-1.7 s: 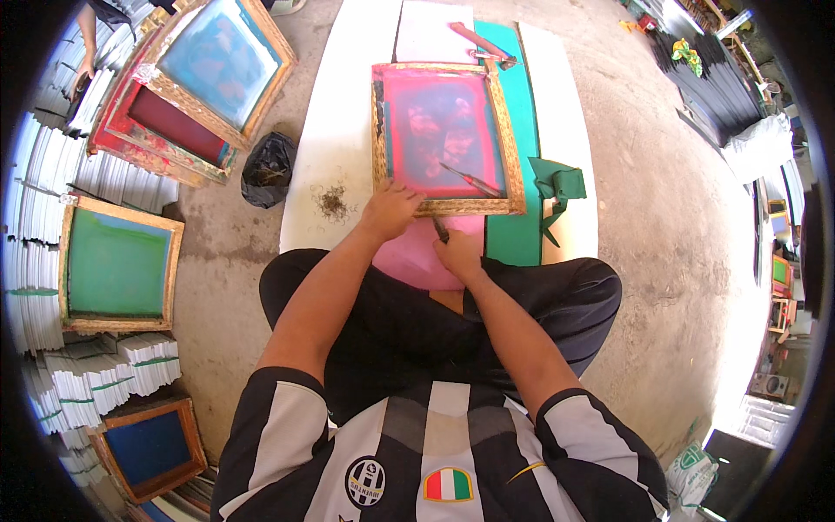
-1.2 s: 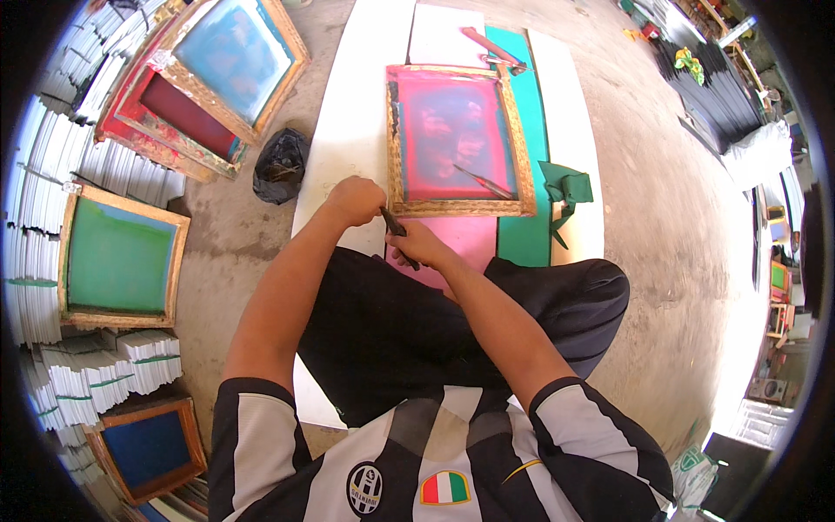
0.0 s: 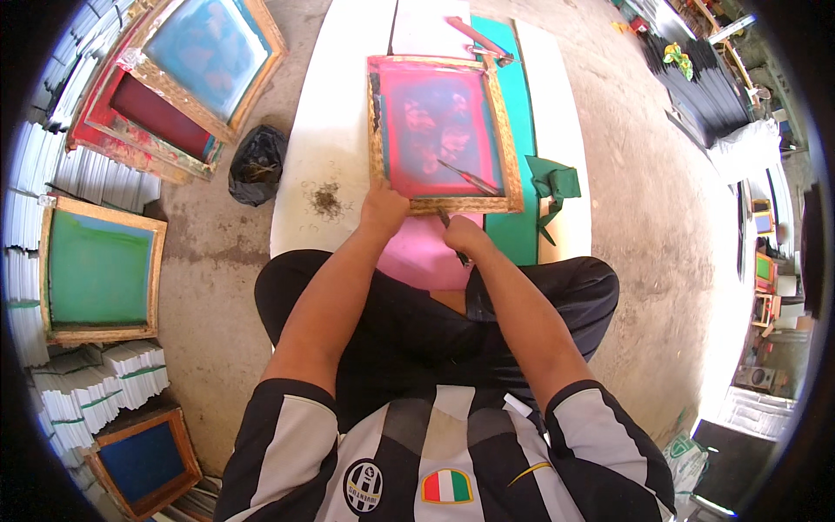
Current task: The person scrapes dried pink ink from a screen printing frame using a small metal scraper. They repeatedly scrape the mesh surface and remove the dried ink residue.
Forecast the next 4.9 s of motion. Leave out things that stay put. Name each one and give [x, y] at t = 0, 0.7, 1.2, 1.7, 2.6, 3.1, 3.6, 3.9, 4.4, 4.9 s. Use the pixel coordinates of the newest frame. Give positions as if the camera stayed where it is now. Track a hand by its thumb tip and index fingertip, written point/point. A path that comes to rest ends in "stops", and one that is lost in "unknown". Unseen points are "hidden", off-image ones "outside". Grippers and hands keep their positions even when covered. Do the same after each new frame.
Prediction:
black pliers: [454, 236] [469, 231] [450, 225] [427, 238] [442, 234] [442, 225] [441, 238] [424, 242] [440, 229] [443, 228]
left hand: [394, 208]/[393, 207] [407, 204]/[405, 204] [404, 207]/[402, 208] [408, 213]/[407, 210] [333, 203]/[335, 200] [367, 214]/[367, 210] [373, 208]/[372, 205] [395, 215]/[396, 214] [340, 200]/[341, 199] [343, 202]/[341, 198]
right hand: [448, 234]/[452, 236] [460, 227]/[462, 230] [450, 232]/[456, 235] [422, 243]/[424, 249] [434, 241]/[438, 242] [445, 236]/[445, 233] [430, 242]/[429, 238] [412, 246]/[411, 243] [430, 231]/[432, 235] [435, 230]/[438, 233]

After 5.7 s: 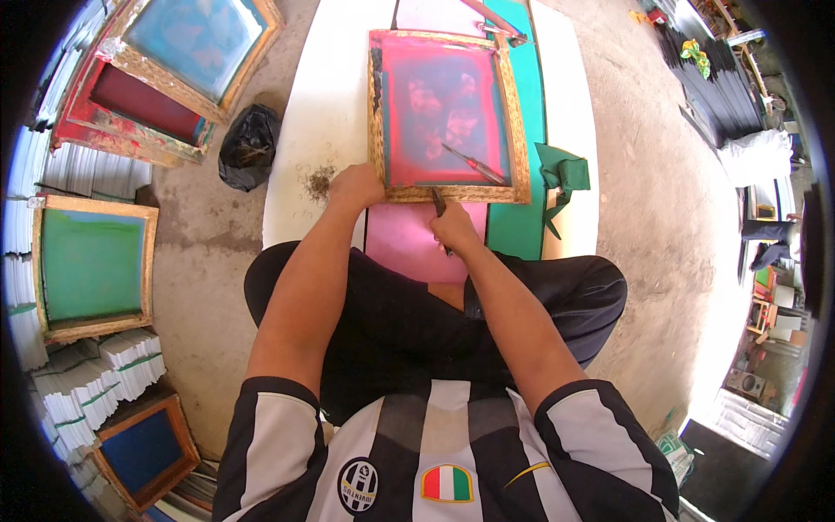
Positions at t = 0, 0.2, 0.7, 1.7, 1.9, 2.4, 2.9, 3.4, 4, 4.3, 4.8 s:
black pliers: [441, 213] [437, 213] [428, 222] [397, 224] [436, 229] [438, 224] [444, 223] [439, 222] [437, 212] [437, 210] [441, 225]
left hand: [369, 190]/[366, 186] [367, 190]/[365, 187] [393, 188]/[395, 180] [319, 189]/[313, 183] [328, 199]/[320, 188] [367, 198]/[365, 191] [373, 196]/[373, 191] [374, 198]/[373, 192] [377, 197]/[375, 193] [382, 198]/[378, 190] [389, 197]/[380, 188]
right hand: [434, 218]/[439, 220] [431, 222]/[434, 222] [417, 229]/[418, 225] [386, 223]/[389, 224] [426, 233]/[429, 238] [429, 230]/[433, 233] [440, 225]/[441, 230] [433, 228]/[434, 231] [437, 220]/[440, 221] [436, 219]/[439, 221] [430, 227]/[431, 230]

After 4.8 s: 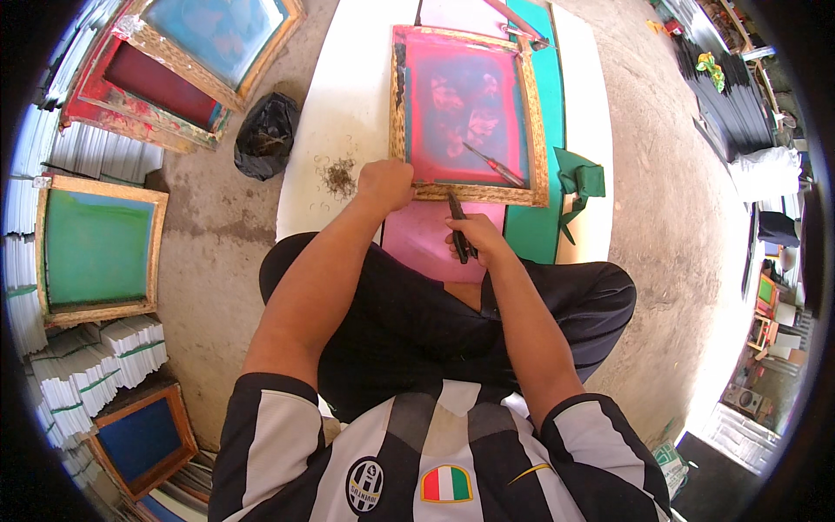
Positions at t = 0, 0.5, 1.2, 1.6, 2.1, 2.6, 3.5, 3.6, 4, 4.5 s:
black pliers: [459, 223] [462, 219] [470, 219] [475, 215] [462, 213] [456, 220] [456, 226] [455, 225] [457, 224] [455, 214]
left hand: [409, 192]/[399, 182] [410, 192]/[399, 181] [409, 189]/[400, 182] [406, 187]/[402, 182] [411, 189]/[401, 180] [417, 193]/[421, 188] [344, 177]/[343, 175] [343, 182]/[340, 175] [376, 188]/[375, 182] [383, 192]/[383, 187]
right hand: [448, 224]/[449, 227] [453, 225]/[454, 228] [459, 224]/[465, 225] [465, 219]/[470, 221] [462, 219]/[465, 224] [451, 228]/[451, 225] [444, 224]/[445, 232] [443, 223]/[445, 232] [445, 224]/[450, 228] [453, 222]/[457, 227]

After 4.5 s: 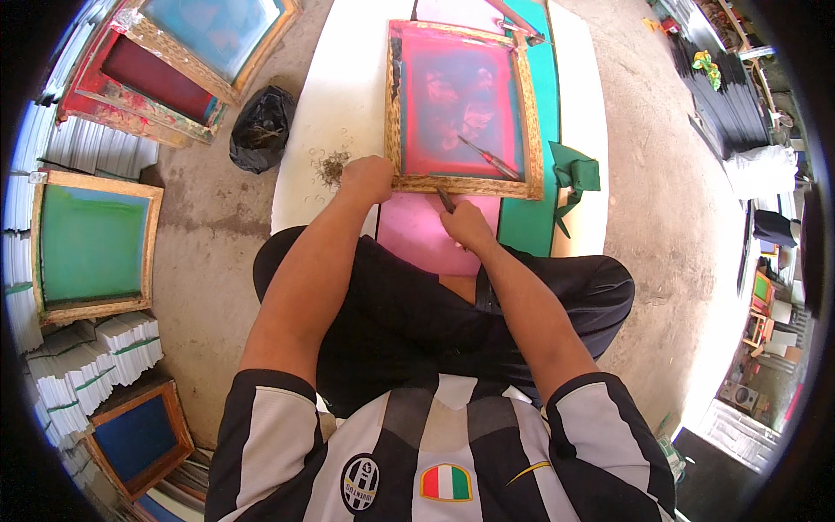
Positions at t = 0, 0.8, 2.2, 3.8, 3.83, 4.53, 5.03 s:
black pliers: [450, 207] [413, 222] [461, 215] [443, 220] [442, 220] [445, 228] [498, 269]
wooden printing frame with pink mesh: [461, 106] [462, 107] [462, 107] [465, 110] [465, 111] [472, 117] [479, 126]
left hand: [378, 185]/[378, 180] [387, 195]/[389, 188] [331, 177]/[331, 172] [401, 182]/[396, 183] [401, 183]/[396, 183] [402, 190]/[400, 188] [406, 192]/[401, 189]
right hand: [448, 215]/[452, 220] [404, 227]/[408, 234] [448, 215]/[450, 226] [434, 223]/[434, 232] [434, 224]/[434, 232] [436, 225]/[436, 235] [486, 266]/[485, 277]

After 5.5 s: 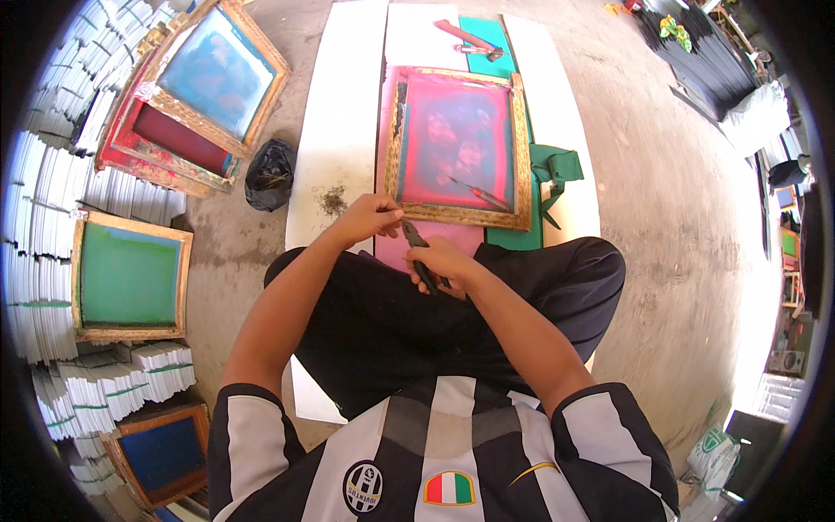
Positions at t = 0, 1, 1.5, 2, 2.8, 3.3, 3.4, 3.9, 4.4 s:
black pliers: [420, 253] [445, 240] [446, 234] [443, 232] [420, 246] [448, 237] [448, 237] [447, 235] [440, 234]
left hand: [401, 212]/[399, 221] [373, 211]/[362, 211] [377, 210]/[366, 210] [377, 212]/[367, 211] [392, 215]/[393, 213] [346, 207]/[347, 205] [346, 207]/[346, 204] [340, 207]/[342, 205] [348, 207]/[342, 203]
right hand: [407, 256]/[412, 266] [435, 244]/[443, 246] [439, 238]/[442, 243] [437, 238]/[446, 247] [413, 249]/[409, 248] [439, 233]/[437, 242] [439, 231]/[437, 242] [438, 239]/[443, 248] [436, 239]/[447, 242]

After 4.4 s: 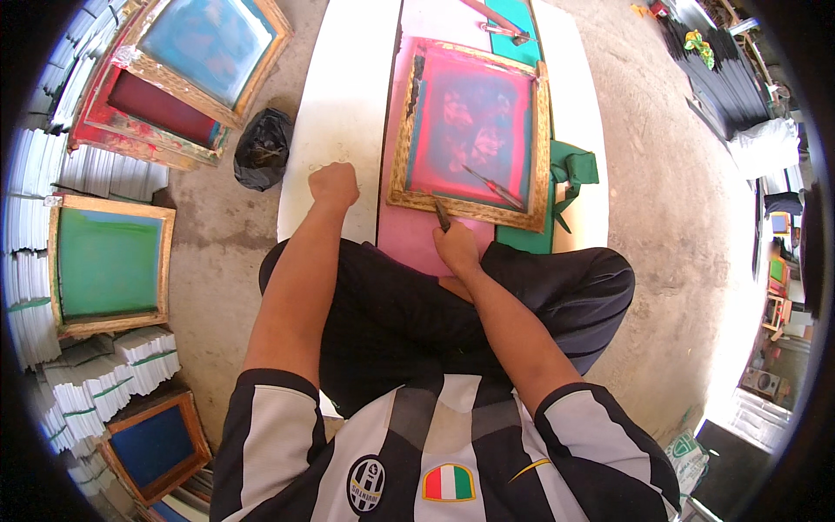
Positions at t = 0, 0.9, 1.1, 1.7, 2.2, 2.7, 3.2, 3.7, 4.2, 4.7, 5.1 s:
black pliers: [445, 223] [436, 232] [456, 227] [459, 223] [451, 220] [434, 230] [425, 238] [440, 243] stops
red-handled screwdriver: [493, 187] [493, 187] [493, 187] [493, 187] [493, 187] [493, 187] [493, 187] [493, 187] [490, 186] [464, 208] [449, 230]
left hand: [347, 188]/[341, 182] [379, 186]/[379, 184] [343, 180]/[343, 179] [369, 202]/[355, 185] [368, 196]/[360, 189] [393, 200]/[396, 195] [397, 205]/[392, 198] [366, 194]/[363, 187] [411, 224]/[429, 193] [412, 218]/[428, 193] [410, 216]/[430, 193]
right hand: [440, 228]/[451, 232] [425, 234]/[429, 238] [446, 231]/[450, 236] [446, 228]/[453, 232] [448, 224]/[450, 232] [430, 237]/[439, 238] [414, 240]/[415, 244] [442, 253]/[453, 239] [486, 191]/[500, 183] [462, 207]/[463, 210] [449, 234]/[450, 235]

